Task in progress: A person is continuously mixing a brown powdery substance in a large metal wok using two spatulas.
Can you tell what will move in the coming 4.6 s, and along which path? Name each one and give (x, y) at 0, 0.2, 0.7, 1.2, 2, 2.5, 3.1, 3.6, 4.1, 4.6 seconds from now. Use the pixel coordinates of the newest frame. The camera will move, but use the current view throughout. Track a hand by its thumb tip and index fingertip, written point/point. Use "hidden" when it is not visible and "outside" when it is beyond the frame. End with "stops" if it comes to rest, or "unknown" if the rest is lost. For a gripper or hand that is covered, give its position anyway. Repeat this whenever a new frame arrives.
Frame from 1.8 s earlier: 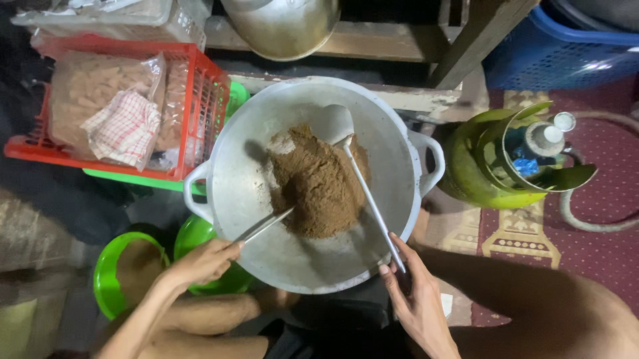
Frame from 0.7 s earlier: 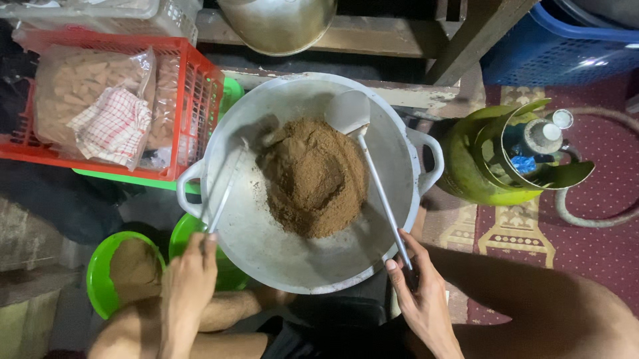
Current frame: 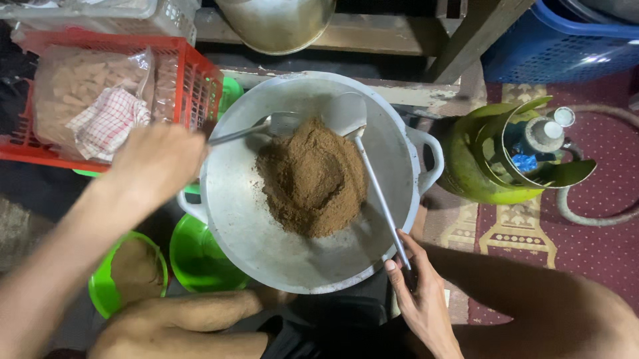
perforated metal spatula: (240, 134) (252, 127) (280, 168) (279, 205) (248, 208) (203, 209) (287, 229) (324, 222) (300, 222) (284, 210)
solid metal spatula: (372, 176) (370, 177) (378, 174) (378, 171) (375, 169) (377, 170) (384, 168) (386, 168) (382, 173) (381, 172)
left hand: (197, 144)/(183, 162) (214, 132)/(196, 139) (246, 171)/(218, 184) (245, 219)/(220, 230) (195, 235)/(166, 262) (171, 210)/(152, 202) (259, 241)/(236, 260) (299, 252)/(294, 275) (286, 270)/(286, 294) (245, 265)/(248, 285)
right hand: (390, 265)/(396, 234) (389, 265)/(395, 234) (394, 261)/(400, 232) (394, 260)/(400, 230) (391, 262)/(399, 231) (394, 265)/(403, 231) (399, 262)/(408, 229) (400, 261)/(411, 229) (396, 262)/(406, 230) (395, 264)/(405, 232)

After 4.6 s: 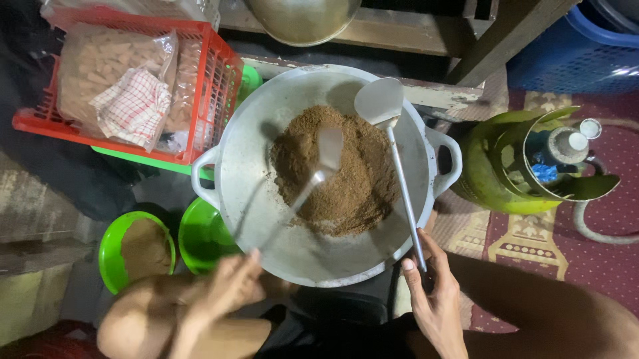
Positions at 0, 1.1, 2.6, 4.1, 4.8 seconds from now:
perforated metal spatula: (298, 202) (233, 187) (247, 172) (304, 218) (259, 169)
left hand: (256, 253)/(256, 272) (177, 211)/(144, 222) (219, 169)/(195, 159) (282, 261)/(280, 291) (214, 225)/(220, 242)
right hand: (407, 265)/(419, 234) (410, 268)/(420, 237) (412, 271)/(419, 240) (411, 260)/(420, 230) (458, 234)/(446, 199)

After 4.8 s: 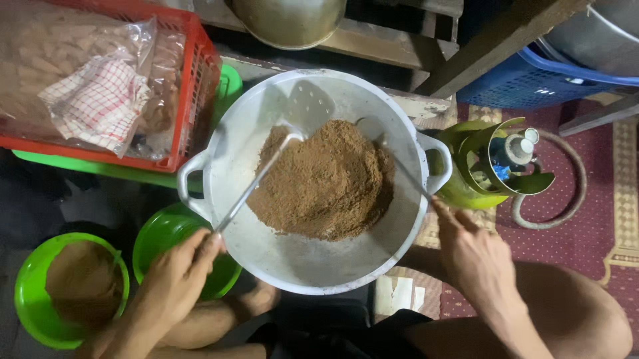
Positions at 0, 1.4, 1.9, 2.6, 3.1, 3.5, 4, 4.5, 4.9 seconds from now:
perforated metal spatula: (262, 175) (260, 159) (260, 163) (245, 157) (224, 133) (248, 134) (244, 138) (248, 145) (243, 146)
solid metal spatula: (403, 170) (421, 150) (426, 176) (360, 223) (369, 220) (428, 186) (387, 196) (418, 173) (370, 237)
left hand: (216, 239)/(219, 258) (215, 220)/(212, 229) (218, 219)/(212, 228) (201, 216)/(198, 230) (184, 206)/(188, 211) (198, 205)/(193, 214) (197, 204)/(189, 218) (200, 208)/(190, 226) (195, 210)/(187, 226)
right hand: (459, 228)/(445, 197) (528, 198)/(469, 166) (520, 199)/(483, 193) (406, 251)/(390, 233) (422, 260)/(406, 254) (537, 239)/(504, 209) (501, 246)/(494, 257) (509, 201)/(481, 185) (423, 252)/(405, 239)

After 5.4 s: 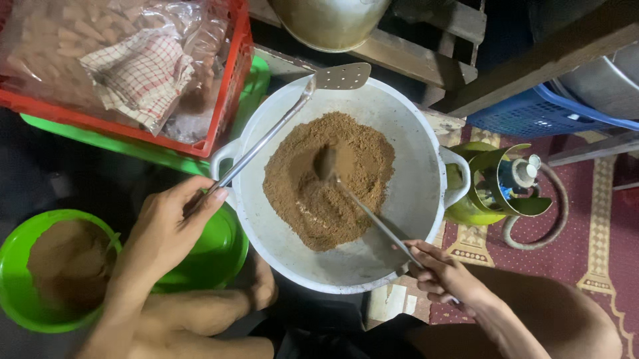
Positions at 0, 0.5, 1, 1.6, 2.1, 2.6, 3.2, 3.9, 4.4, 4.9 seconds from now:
perforated metal spatula: (280, 124) (283, 126) (282, 122) (285, 125) (281, 123) (276, 125) (265, 116) (260, 111) (268, 107) (261, 107)
solid metal spatula: (371, 216) (444, 195) (397, 210) (394, 199) (419, 179) (423, 155) (381, 161) (406, 110) (331, 119) (326, 161)
left hand: (222, 196)/(216, 202) (226, 196)/(218, 198) (217, 199)/(214, 205) (224, 195)/(217, 201) (218, 195)/(212, 199) (217, 192)/(213, 196) (213, 185)/(208, 192) stops
right hand: (415, 253)/(398, 245) (527, 250)/(507, 223) (445, 236)/(429, 223) (488, 251)/(451, 226) (481, 227)/(463, 207) (473, 195)/(466, 175) (452, 171)/(425, 158) (466, 118)/(468, 111) (365, 95)/(372, 100) (342, 142)/(375, 131)

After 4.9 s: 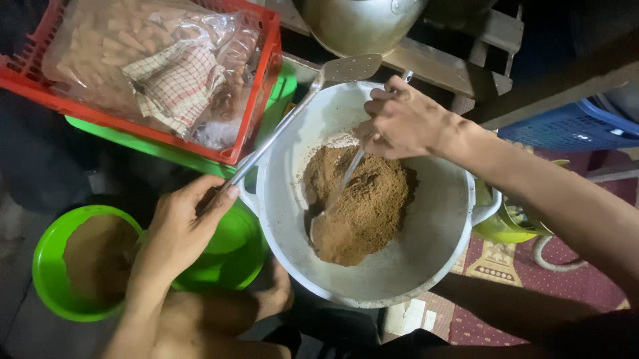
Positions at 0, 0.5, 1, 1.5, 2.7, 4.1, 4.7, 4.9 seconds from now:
perforated metal spatula: (289, 118) (288, 120) (296, 121) (294, 122) (287, 123) (301, 129) stops
solid metal spatula: (349, 172) (393, 203) (461, 184) (449, 233) (408, 232) (432, 199) (430, 194) (401, 206)
right hand: (367, 152)/(402, 143) (416, 198)/(434, 177) (531, 177)/(545, 165) (495, 218)/(522, 221) (477, 278)/(469, 295) (482, 249)/(489, 241) (476, 243)/(477, 237) (449, 252)/(449, 245)

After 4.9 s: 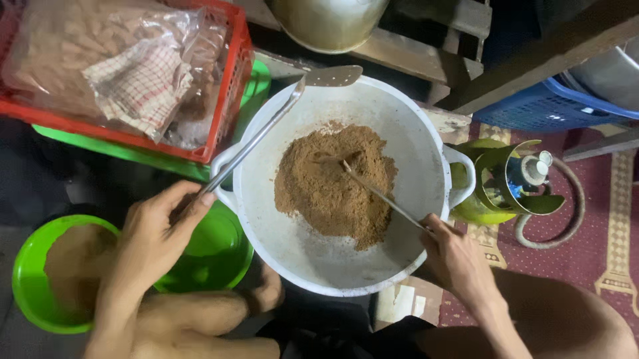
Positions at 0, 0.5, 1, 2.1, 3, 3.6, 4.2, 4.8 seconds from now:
perforated metal spatula: (273, 122) (272, 127) (263, 128) (259, 161) (266, 193) (296, 196) (294, 175) (259, 159)
solid metal spatula: (379, 194) (366, 192) (383, 193) (440, 172) (424, 182) (431, 176) (443, 180) (431, 177)
left hand: (209, 202)/(207, 206) (208, 205)/(204, 207) (204, 198)/(202, 203) (205, 160)/(190, 159) (244, 186)/(210, 202) (270, 209)/(243, 232) (257, 212)/(224, 222) (222, 151)/(205, 142)
right hand: (428, 236)/(427, 230) (421, 224)/(417, 218) (433, 237)/(429, 232) (457, 238)/(457, 225) (446, 250)/(444, 235) (450, 251)/(450, 237) (463, 248)/(458, 237) (456, 251)/(454, 233)

